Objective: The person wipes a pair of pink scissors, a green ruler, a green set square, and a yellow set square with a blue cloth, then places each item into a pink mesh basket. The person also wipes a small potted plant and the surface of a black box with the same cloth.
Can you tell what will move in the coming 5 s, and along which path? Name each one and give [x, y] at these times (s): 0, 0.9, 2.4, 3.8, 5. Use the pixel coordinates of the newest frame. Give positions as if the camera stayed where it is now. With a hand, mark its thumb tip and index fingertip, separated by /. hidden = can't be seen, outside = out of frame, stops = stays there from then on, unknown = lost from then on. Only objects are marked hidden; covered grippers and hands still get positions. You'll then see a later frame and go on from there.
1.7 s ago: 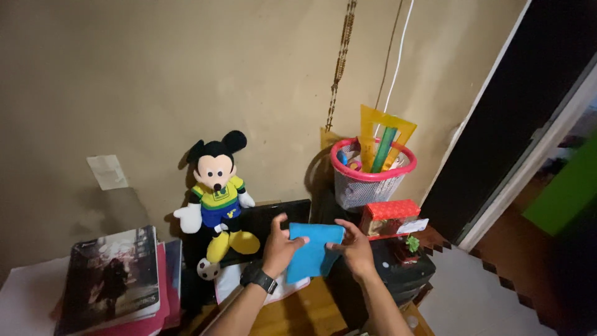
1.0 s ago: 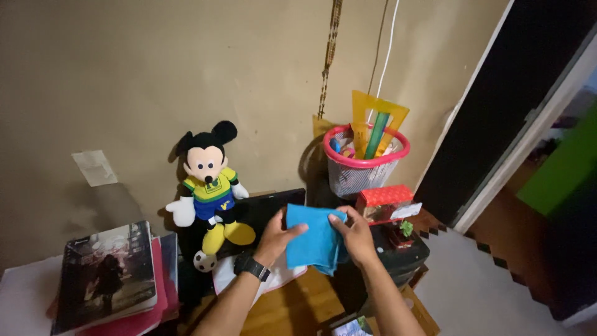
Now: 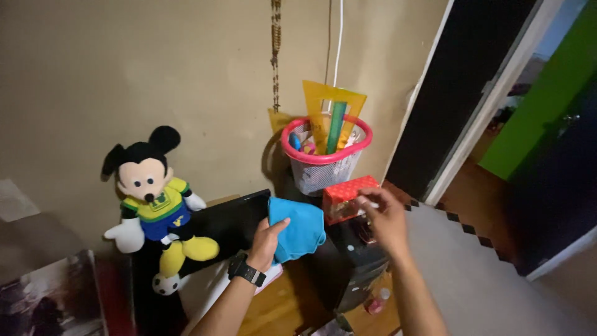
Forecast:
blue cloth: [298, 229] [346, 252] [325, 270] outside outside
small potted plant with white tag: [368, 231] [376, 227] [335, 229] outside outside
left hand: [288, 220]/[294, 214] [348, 234]/[343, 224] [335, 242]/[329, 227] outside outside
right hand: [359, 200]/[360, 194] [383, 240]/[387, 222] [352, 251]/[342, 226] outside/[255, 327] outside/[276, 331]

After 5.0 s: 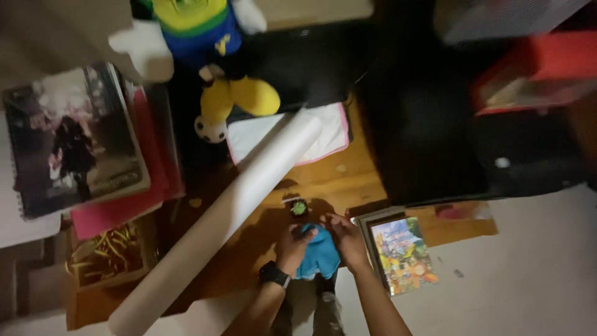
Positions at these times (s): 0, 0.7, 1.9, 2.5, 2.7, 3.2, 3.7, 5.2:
blue cloth: [318, 253] [424, 211] [483, 140] [506, 161] [484, 153] [512, 144] [475, 135] [521, 149]
left hand: [314, 230]/[307, 227] [409, 200]/[427, 191] [494, 173]/[525, 142] [501, 194]/[550, 177] [475, 184]/[522, 166] [515, 179]/[555, 157] [487, 167]/[518, 144] [530, 181]/[566, 156]
right hand: [331, 222]/[328, 212] [462, 204]/[465, 173] outside/[595, 161] [556, 189]/[573, 160] [553, 203]/[571, 164] [552, 196]/[573, 159] [557, 202]/[573, 160] [545, 204]/[552, 170]

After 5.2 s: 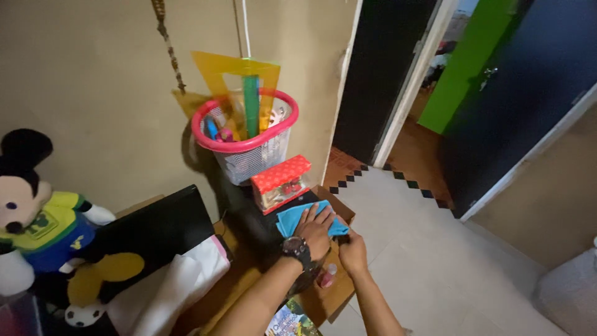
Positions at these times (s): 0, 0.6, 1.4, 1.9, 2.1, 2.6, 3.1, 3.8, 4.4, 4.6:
blue cloth: [311, 219] [301, 236] [278, 294] [288, 290] [305, 301] [337, 274] [313, 267] [322, 256] [341, 241] [343, 246]
left hand: [325, 236]/[334, 213] [318, 259]/[326, 247] [262, 271]/[280, 268] [274, 271]/[295, 267] [307, 280]/[320, 276] [300, 261]/[303, 259] [307, 251]/[307, 236] [302, 261]/[308, 239] stops
right hand: [345, 244]/[336, 223] [342, 262]/[335, 238] [321, 269]/[311, 266] [315, 286]/[319, 278] [324, 293]/[311, 276] [328, 277]/[333, 262] [296, 279]/[304, 262] [310, 255]/[315, 263] [333, 240]/[330, 258] [334, 240]/[332, 253]

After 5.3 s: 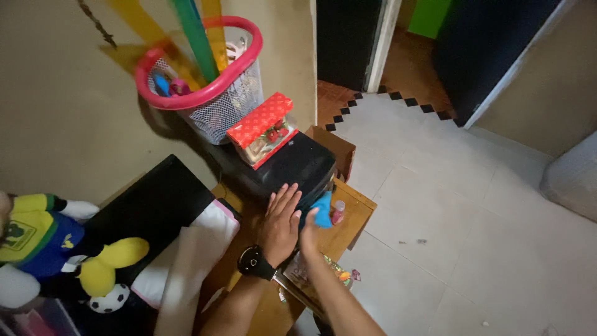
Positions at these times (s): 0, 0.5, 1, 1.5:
blue cloth: [322, 210] [323, 208] [296, 260] [267, 251]
left hand: [299, 211]/[300, 192] [304, 211]/[304, 188] [278, 229]/[285, 220] [263, 256]/[268, 240]
right hand: [314, 197]/[312, 203] [322, 223]/[319, 214] [313, 249]/[296, 245] [264, 272]/[260, 266]

